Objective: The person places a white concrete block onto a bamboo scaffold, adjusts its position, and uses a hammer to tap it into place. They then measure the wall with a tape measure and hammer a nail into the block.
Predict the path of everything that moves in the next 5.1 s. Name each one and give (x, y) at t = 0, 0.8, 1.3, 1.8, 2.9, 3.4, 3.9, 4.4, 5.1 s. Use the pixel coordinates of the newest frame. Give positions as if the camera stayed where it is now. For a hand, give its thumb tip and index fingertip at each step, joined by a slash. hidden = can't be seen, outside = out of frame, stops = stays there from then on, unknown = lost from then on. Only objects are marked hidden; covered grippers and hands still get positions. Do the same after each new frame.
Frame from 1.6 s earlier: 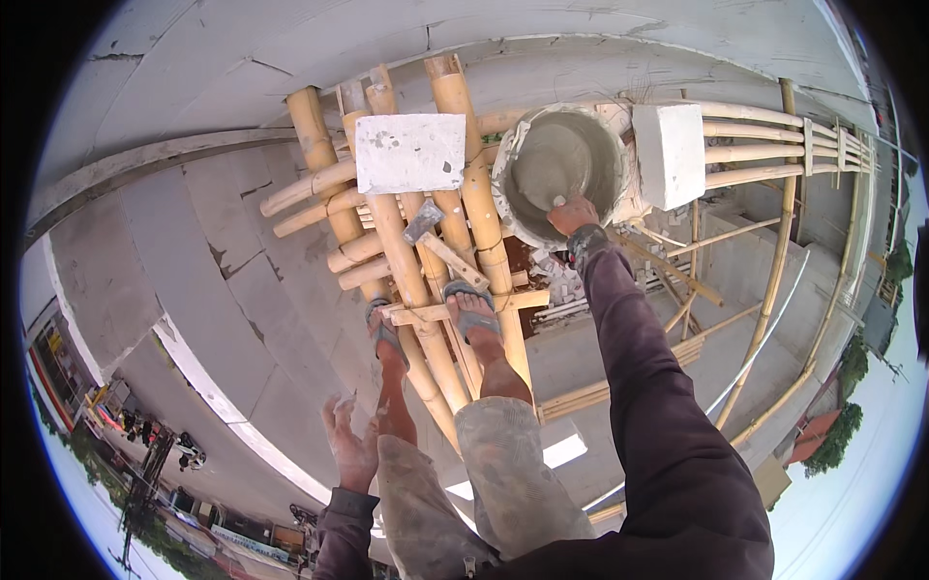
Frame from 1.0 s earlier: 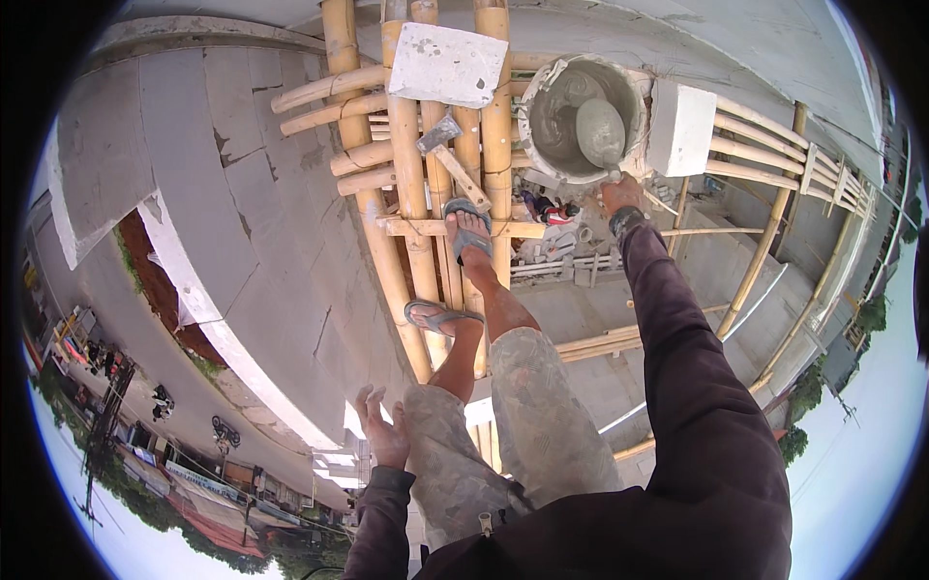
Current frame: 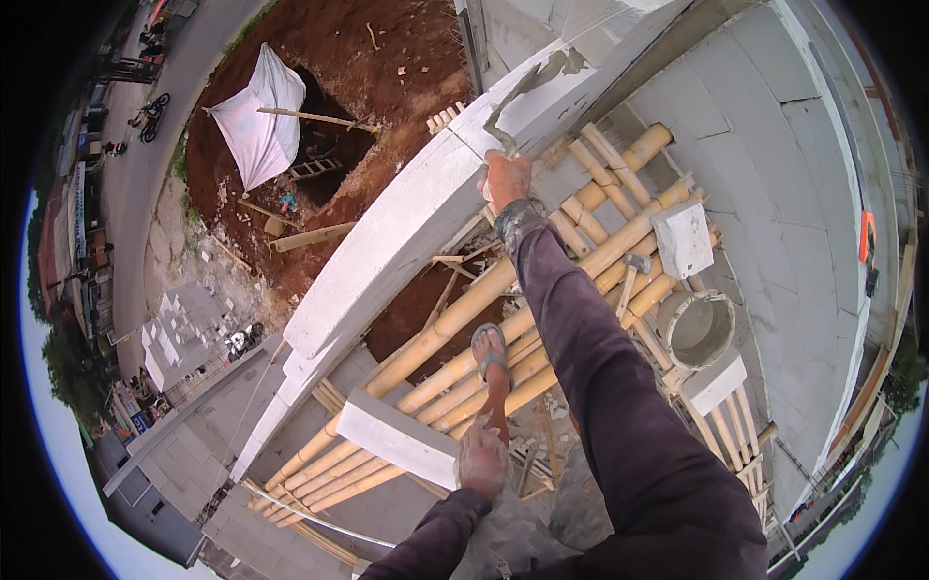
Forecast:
mortar trowel with oval blade: (504, 142) (684, 318) (687, 343) (617, 175) (373, 251) (537, 239) (697, 340) (704, 321) (643, 68)
left hand: (503, 446)/(499, 435) (487, 439)/(481, 423) (485, 430)/(479, 415) (503, 441)/(499, 427) (510, 448)/(503, 438) (499, 442)/(493, 427) (469, 420)/(465, 405) (493, 438)/(484, 419) (519, 447)/(509, 432)
right hand: (488, 153)/(491, 157) (661, 351)/(672, 352) (672, 364)/(678, 367) (640, 229)/(644, 208) (414, 251)/(408, 244) (556, 290)/(566, 269) (686, 357)/(686, 360) (694, 357)/(699, 344) (684, 82)/(683, 93)

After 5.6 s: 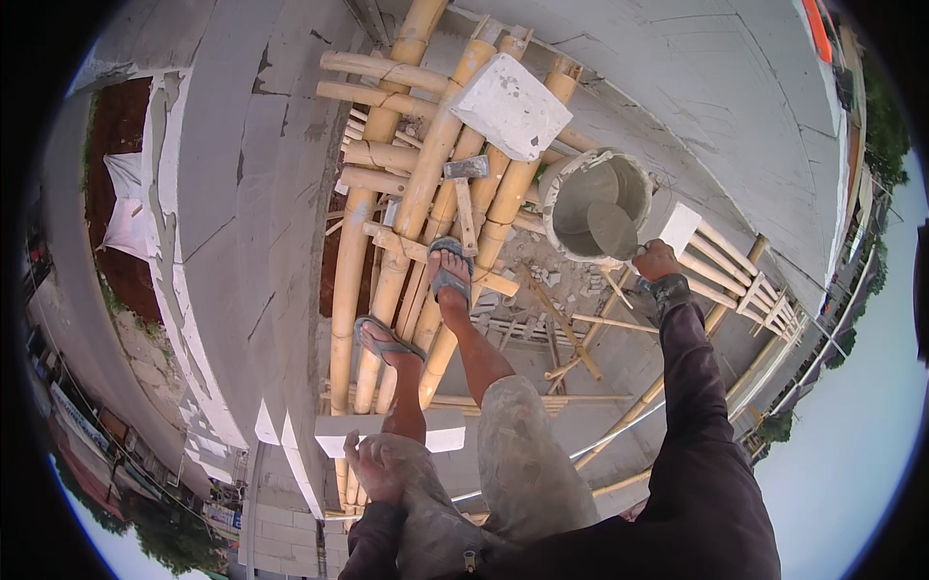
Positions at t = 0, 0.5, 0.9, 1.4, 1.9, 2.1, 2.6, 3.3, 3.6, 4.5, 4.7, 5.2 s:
mortar trowel with oval blade: (617, 236) (596, 213) (237, 111) hidden (602, 231) (579, 216) hidden hidden hidden hidden hidden hidden
long white concrete block: (380, 431) (380, 431) (380, 431) (380, 431) (380, 431) (380, 431) (380, 431) (380, 438) (385, 437) (384, 469) (381, 470) (346, 496)
left hand: (388, 449)/(374, 439) (382, 444)/(371, 433) (418, 446)/(402, 436) (421, 440)/(406, 433) (381, 359)/(371, 354) (380, 341)/(368, 328) (365, 476)/(362, 474) (479, 422)/(496, 406) (478, 419)/(490, 403) (461, 447)/(444, 471) (463, 451)/(444, 471) (424, 509)/(379, 503)
right hand: (641, 257)/(646, 251) (603, 259)/(617, 250) (335, 96)/(346, 58) outside (618, 243)/(627, 240) (585, 229)/(595, 229) (520, 214)/(523, 191) (318, 424)/(306, 397) (324, 431)/(324, 417) (355, 449)/(361, 461) (350, 452)/(357, 461) (349, 432)/(322, 430)

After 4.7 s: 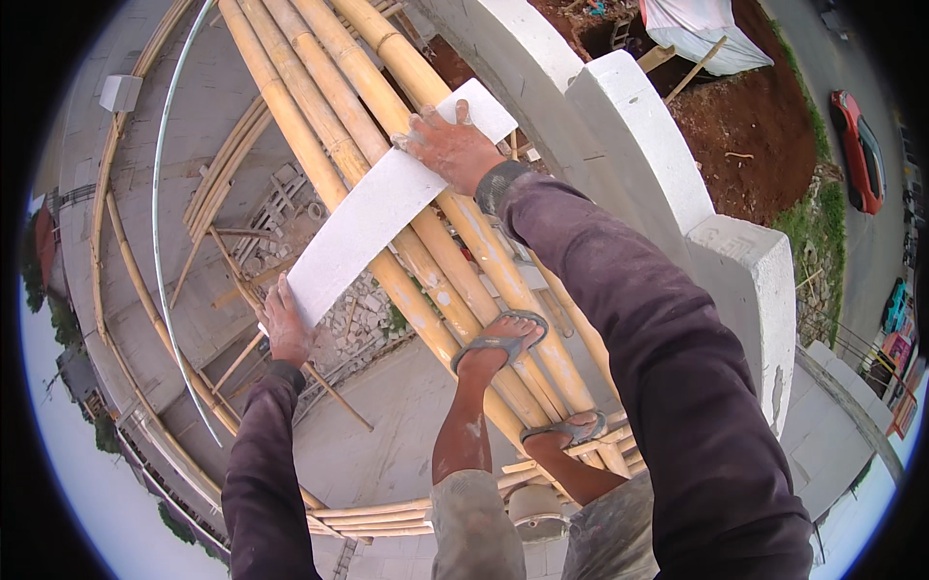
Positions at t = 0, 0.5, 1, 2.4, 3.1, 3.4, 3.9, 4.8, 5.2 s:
long white concrete block: (374, 207) (676, 481) (807, 516) (784, 485) (763, 428) (790, 328) (781, 342) (787, 499) (785, 500)
wooden-handled hammer: (589, 475) (589, 475) (589, 475) (589, 475) (589, 475) (589, 475) (569, 469) (784, 539) (772, 524)
left hand: (312, 332)/(279, 277) (343, 424)/(418, 343) (782, 432)/(841, 412) (799, 426)/(835, 427) (737, 374)/(754, 346) (748, 359)/(759, 337) (743, 361)/(757, 329) (770, 486)/(805, 477) (772, 482)/(804, 478)
right hand: (448, 163)/(411, 143) (624, 468)/(646, 416) (754, 522)/(794, 491) (775, 495)/(795, 480) (694, 533)/(720, 530) (570, 488)/(575, 490) (554, 463)/(550, 462) (762, 562)/(775, 554) (754, 550)/(764, 542)

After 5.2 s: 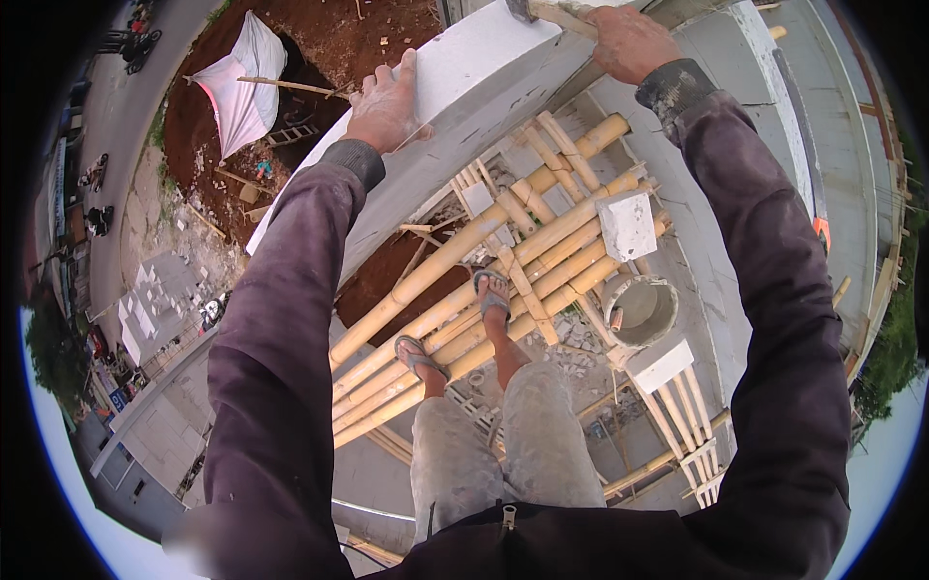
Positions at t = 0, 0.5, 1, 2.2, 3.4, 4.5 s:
long white concrete block: (436, 90) (433, 85) (393, 105) (442, 146) (443, 147) (388, 189)
wooden-handled hammer: (552, 14) (623, 40) (614, 255) outside (468, 39) (320, 95)
left hand: (424, 133)/(410, 51) (433, 133)/(411, 54) (401, 94)/(382, 47) (364, 242)/(350, 220) (364, 253)/(349, 228) (350, 252)/(314, 227)
right hand: (604, 41)/(594, 13) (620, 115)/(627, 92) (598, 298)/(603, 273) (577, 32)/outside (537, 84)/(557, 89) (338, 74)/(349, 65)

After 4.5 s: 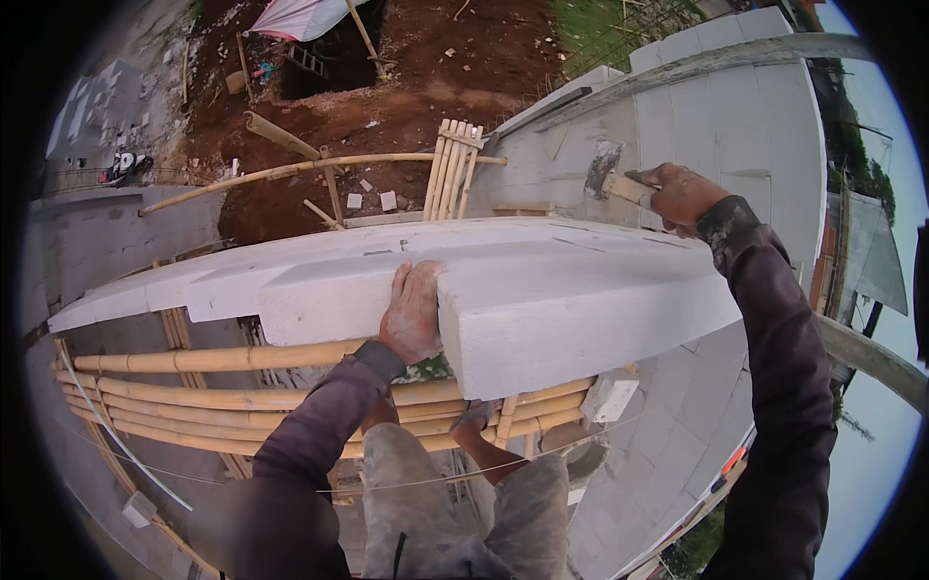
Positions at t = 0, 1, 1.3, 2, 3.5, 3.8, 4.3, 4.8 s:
long white concrete block: (581, 319) (594, 304) (596, 303) (577, 283) (572, 266) (568, 264) (572, 262) (559, 251)
wooden-handled hammer: (623, 184) (709, 224) (712, 235) (758, 404) (682, 407) (776, 331) (766, 387) (735, 384)
left hand: (454, 323)/(439, 266) (463, 320)/(444, 259) (459, 319)/(442, 257) (442, 305)/(438, 263) (439, 297)/(433, 255) (432, 299)/(425, 256) (433, 299)/(425, 254) (419, 335)/(411, 297)
right hand: (663, 202)/(645, 182) (725, 225)/(719, 225) (733, 225)/(724, 226) (732, 420)/(733, 419) (654, 425)/(667, 421) (749, 352)/(754, 350) (738, 396)/(741, 391) (703, 405)/(710, 399)

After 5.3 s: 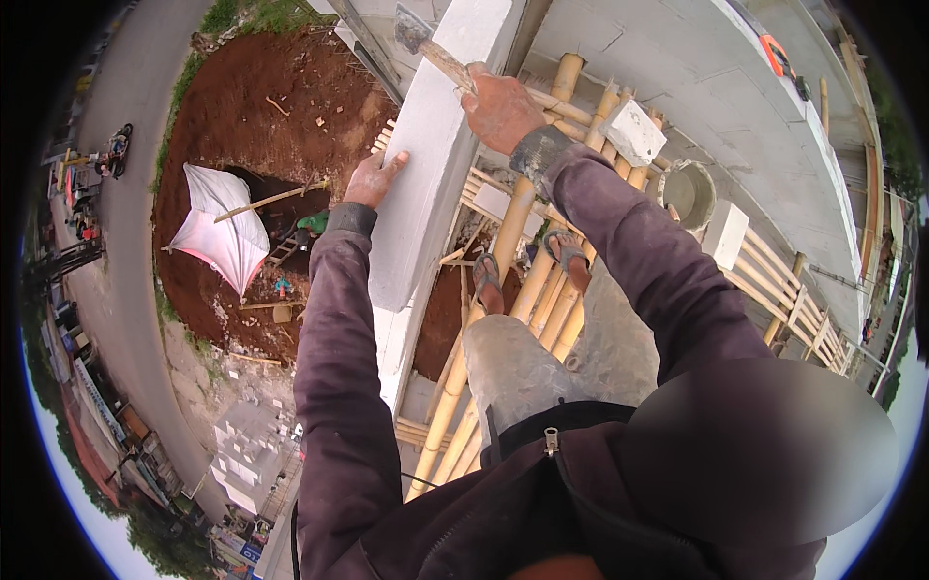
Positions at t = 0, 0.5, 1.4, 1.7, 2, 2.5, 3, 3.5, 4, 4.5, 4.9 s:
long white concrete block: (424, 167) (431, 147) (439, 107) (473, 62) (480, 56) (485, 57) (484, 59) (480, 60) (479, 60) (476, 67) (432, 129)
wooden-handled hammer: (438, 57) (488, 90) outside outside outside outside outside outside outside outside (672, 96)
left hand: (399, 155)/(385, 155) (400, 169)/(384, 161) (423, 107)/(411, 99) outside/(454, 13) outside/(454, 15) outside/(459, 14) outside/(458, 19) (476, 6)/(459, 22) (474, 7)/(460, 23) (477, 5)/(457, 23) (411, 149)/(372, 144)
right hand: (470, 100)/(477, 88) (509, 133)/(511, 114) outside outside outside outside outside outside outside outside (673, 136)/(668, 128)

